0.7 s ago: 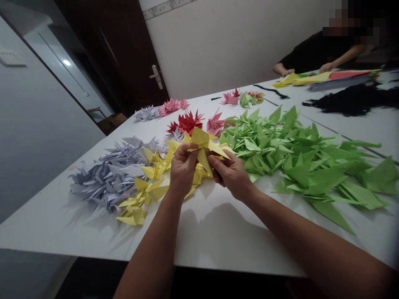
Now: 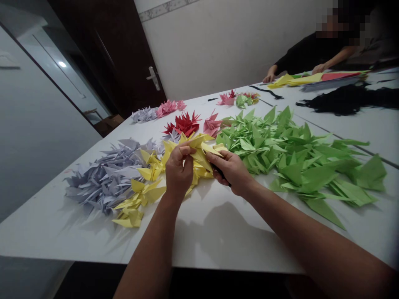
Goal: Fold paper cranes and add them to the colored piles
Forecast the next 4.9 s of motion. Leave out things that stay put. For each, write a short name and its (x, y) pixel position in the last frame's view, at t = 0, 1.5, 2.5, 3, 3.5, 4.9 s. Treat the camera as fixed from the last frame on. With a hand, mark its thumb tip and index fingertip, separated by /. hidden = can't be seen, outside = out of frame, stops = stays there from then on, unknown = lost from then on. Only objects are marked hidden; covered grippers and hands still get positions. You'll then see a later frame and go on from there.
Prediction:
yellow paper crane: (199, 147) (204, 150) (184, 141) (210, 148) hidden hidden
yellow paper crane: hidden hidden hidden hidden (156, 159) (199, 147)
black pen-like tool: (219, 172) (217, 174) (223, 173) (225, 171) hidden (220, 159)
left hand: (191, 156)/(194, 153) (201, 157)/(196, 156) (180, 150)/(174, 150) (203, 155)/(202, 154) (166, 164)/(165, 156) (202, 156)/(199, 150)
right hand: (204, 153)/(213, 162) (204, 156)/(208, 162) (206, 157)/(210, 154) (207, 160)/(219, 164) unknown

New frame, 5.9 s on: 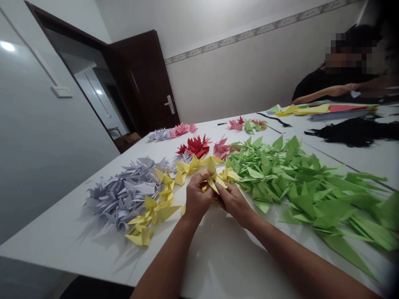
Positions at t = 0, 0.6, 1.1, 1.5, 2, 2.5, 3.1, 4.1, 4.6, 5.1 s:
black pen-like tool: (220, 199) (220, 200) (220, 200) (220, 200) (220, 200) (219, 200) (226, 205) stops

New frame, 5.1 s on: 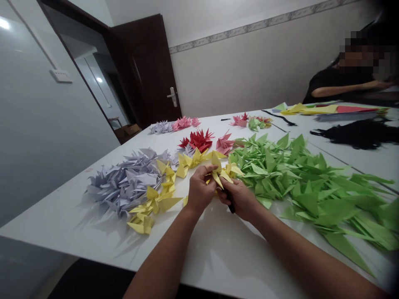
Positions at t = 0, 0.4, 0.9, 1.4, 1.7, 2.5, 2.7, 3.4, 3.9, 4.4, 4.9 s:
black pen-like tool: (229, 200) (229, 200) (229, 199) (229, 199) (230, 200) (230, 199) (230, 199) (230, 200) (238, 190) stops
left hand: (215, 181)/(217, 168) (215, 180)/(217, 168) (215, 179)/(217, 168) (216, 179)/(216, 169) (216, 180)/(217, 168) (209, 168)/(207, 165) (211, 168)/(208, 167) (211, 167)/(208, 167) (204, 164)/(211, 165) (221, 174)/(214, 164) (219, 177)/(220, 173)
right hand: (218, 177)/(222, 185) (218, 177)/(222, 186) (218, 178)/(222, 187) (219, 176)/(222, 185) (219, 176)/(222, 185) (220, 178)/(216, 181) (219, 180)/(218, 185) (218, 180)/(221, 188) (232, 166)/(228, 165) (225, 171)/(224, 172) (224, 174)/(230, 180)

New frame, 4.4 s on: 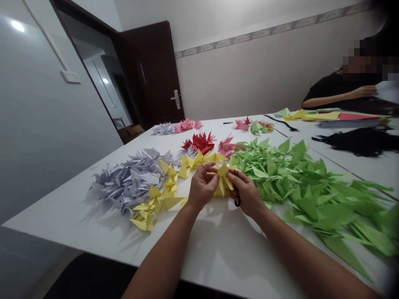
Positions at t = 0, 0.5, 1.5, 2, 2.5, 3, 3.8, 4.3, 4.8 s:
yellow paper crane: hidden (186, 166) (187, 168) (196, 158) (214, 167) (219, 164) (216, 166) (218, 171) (220, 170)
black pen-like tool: (236, 194) (238, 193) (249, 183) (241, 187) (228, 185) hidden hidden hidden hidden
left hand: (223, 177)/(217, 167) (221, 180)/(222, 176) (194, 180)/(190, 174) (192, 162)/(196, 159) (213, 173)/(211, 164) (215, 174)/(215, 164) (213, 171)/(209, 162) (214, 173)/(213, 168) (218, 175)/(219, 166)
right hand: (227, 174)/(226, 175) (225, 177)/(232, 183) (249, 164)/(248, 168) (241, 171)/(228, 171) (220, 183)/(219, 179) (222, 176)/(221, 187) (224, 176)/(222, 180) (221, 180)/(219, 179) (222, 180)/(220, 176)

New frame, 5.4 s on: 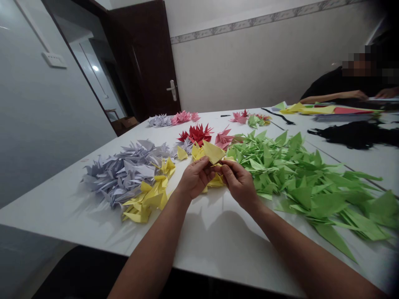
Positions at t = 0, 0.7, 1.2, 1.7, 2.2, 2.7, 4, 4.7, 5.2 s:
yellow paper crane: (213, 154) (198, 154) hidden hidden hidden hidden hidden hidden hidden
yellow paper crane: (181, 154) (181, 154) (181, 152) (180, 150) (211, 151) (219, 155) (220, 159) (224, 161) (209, 153)
black pen-like tool: hidden hidden hidden hidden (229, 172) (228, 172) (232, 187) (233, 188) (228, 182)
left hand: (208, 157)/(211, 159) (191, 155)/(192, 153) (182, 155)/(185, 154) (180, 152)/(180, 148) (209, 163)/(210, 161) (205, 166)/(214, 169) (215, 165)/(212, 153) (217, 167)/(215, 158) (205, 156)/(206, 153)
right hand: (222, 166)/(218, 163) (229, 161)/(225, 161) (225, 164)/(222, 162) (218, 170)/(215, 167) (220, 170)/(218, 161) (220, 168)/(216, 162) (219, 165)/(222, 171) (220, 166)/(224, 170) (218, 167)/(219, 166)

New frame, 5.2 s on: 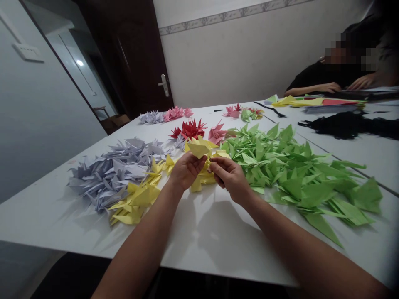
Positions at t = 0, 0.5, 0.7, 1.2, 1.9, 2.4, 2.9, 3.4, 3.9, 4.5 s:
yellow paper crane: (169, 164) (169, 164) (169, 164) (169, 164) (169, 164) (169, 164) (168, 159) (175, 152) (187, 149) (201, 153)
left hand: (196, 153)/(198, 150) (201, 155)/(203, 151) (201, 156)/(203, 151) (202, 155)/(204, 151) (198, 152)/(197, 149) (193, 150)/(193, 150) (169, 161)/(170, 150) (168, 147)/(168, 140) (181, 146)/(177, 137) (194, 150)/(189, 141)
right hand: (209, 163)/(210, 162) (209, 164)/(209, 162) (209, 164)/(208, 163) (209, 164)/(208, 162) (213, 161)/(213, 159) (217, 157)/(220, 156) (217, 157)/(219, 156) (215, 159)/(217, 157) (208, 167)/(209, 163) (211, 163)/(211, 162)

